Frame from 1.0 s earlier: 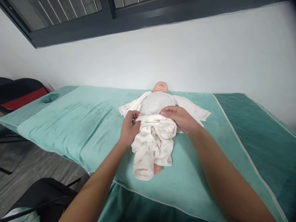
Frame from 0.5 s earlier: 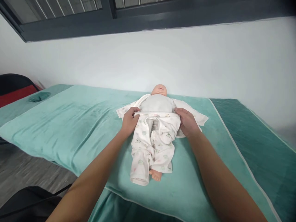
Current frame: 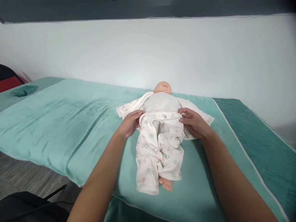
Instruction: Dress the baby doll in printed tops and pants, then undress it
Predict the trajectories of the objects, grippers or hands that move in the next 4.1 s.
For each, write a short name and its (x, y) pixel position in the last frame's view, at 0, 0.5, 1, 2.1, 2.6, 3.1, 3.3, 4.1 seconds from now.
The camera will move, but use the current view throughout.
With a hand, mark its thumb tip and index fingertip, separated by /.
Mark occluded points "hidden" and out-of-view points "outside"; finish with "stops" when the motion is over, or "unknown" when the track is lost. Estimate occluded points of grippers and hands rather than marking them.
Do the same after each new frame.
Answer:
left hand: (143, 116)/(145, 114) (144, 129)/(148, 121) (148, 128)/(152, 121) (148, 115)/(146, 113) (148, 114)/(147, 114) (149, 117)/(150, 114) (150, 118)/(148, 116) (151, 118)/(150, 118)
right hand: (179, 120)/(180, 114) (178, 121)/(180, 120) (172, 124)/(177, 118) (175, 119)/(179, 116) (179, 116)/(179, 115) (173, 120)/(177, 118) (173, 120)/(176, 119) (172, 120)/(173, 119)

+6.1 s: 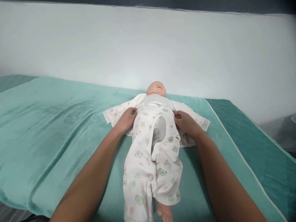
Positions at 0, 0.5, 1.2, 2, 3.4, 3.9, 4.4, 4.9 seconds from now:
left hand: (141, 113)/(141, 114) (144, 114)/(147, 113) (145, 115)/(147, 111) (146, 125)/(149, 114) (150, 117)/(150, 114) (148, 115)/(143, 117) (146, 112)/(145, 115) (137, 106)/(138, 105)
right hand: (171, 121)/(173, 119) (170, 122)/(168, 119) (168, 116)/(165, 112) (169, 118)/(167, 115) unknown

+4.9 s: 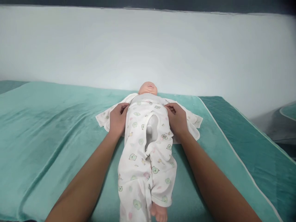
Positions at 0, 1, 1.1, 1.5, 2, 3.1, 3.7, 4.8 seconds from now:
white printed baby pants: (147, 157) (147, 151) (147, 151) (149, 148) (145, 148) (147, 144) (145, 160) (141, 173)
left hand: (130, 108)/(131, 106) (137, 101)/(135, 103) unknown
right hand: (166, 108)/(164, 108) (159, 102)/(160, 106) (158, 102)/(159, 106) (157, 97)/(159, 100) (154, 98)/(156, 102) (166, 132)/(162, 121) (169, 180)/(165, 171) outside

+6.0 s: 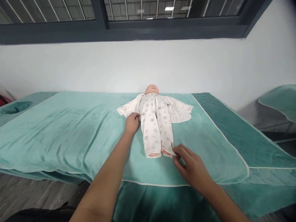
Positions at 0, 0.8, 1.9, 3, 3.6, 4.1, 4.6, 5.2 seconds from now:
white printed baby top: (176, 109) (176, 109) (176, 109) (176, 109) (176, 109) (176, 109) (173, 110) (164, 103)
left hand: (136, 118)/(140, 117) (136, 118)/(140, 117) (136, 118)/(140, 117) (147, 123)/(148, 117) (142, 121)/(141, 123) (138, 120)/(139, 124) (129, 116)/(131, 115) (127, 115)/(125, 114)
right hand: (175, 155)/(172, 153) (169, 148)/(169, 150) (171, 152)/(171, 153) (167, 123)/(164, 125) (166, 125)/(163, 125) (169, 124)/(172, 129) (183, 115)/(187, 114) (162, 114)/(165, 117)

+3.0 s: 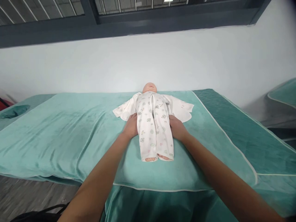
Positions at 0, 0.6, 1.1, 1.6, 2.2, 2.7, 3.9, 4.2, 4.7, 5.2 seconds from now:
white printed baby top: (176, 107) (176, 107) (176, 107) (173, 110) (161, 104) (156, 104) (152, 107) stops
left hand: (144, 125)/(146, 118) (139, 123)/(138, 126) (135, 122)/(136, 126) (125, 118)/(127, 117) (124, 116)/(121, 115) (123, 113)/(123, 114) (148, 90)/(151, 92) (146, 91)/(147, 92) (147, 88)/(148, 90) (149, 89)/(150, 91)
right hand: (165, 125)/(163, 127) (164, 127)/(161, 127) (167, 127)/(170, 132) (183, 116)/(188, 114) (158, 117)/(162, 120) (152, 92)/(156, 95) (151, 89)/(152, 92) (148, 93)/(151, 95) (152, 88)/(152, 91) (150, 89)/(150, 91)

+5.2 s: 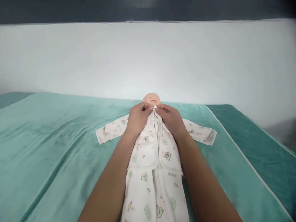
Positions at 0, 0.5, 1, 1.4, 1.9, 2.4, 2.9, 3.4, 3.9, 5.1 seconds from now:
left hand: (152, 108)/(154, 110) (156, 108)/(154, 108) (152, 113)/(153, 108) (151, 113)/(154, 110) (148, 111)/(153, 111) (146, 113)/(153, 115) (146, 114)/(155, 113) (148, 117)/(152, 117) (154, 122)/(152, 124) (151, 119)/(153, 127)
right hand: (156, 109)/(155, 110) (152, 115)/(154, 111) (152, 117)/(153, 109) (154, 116)/(152, 108) (160, 113)/(154, 116) (155, 118)/(159, 126) (159, 121)/(161, 125) (160, 124)/(164, 123) (159, 122)/(166, 128) (154, 116)/(156, 121)

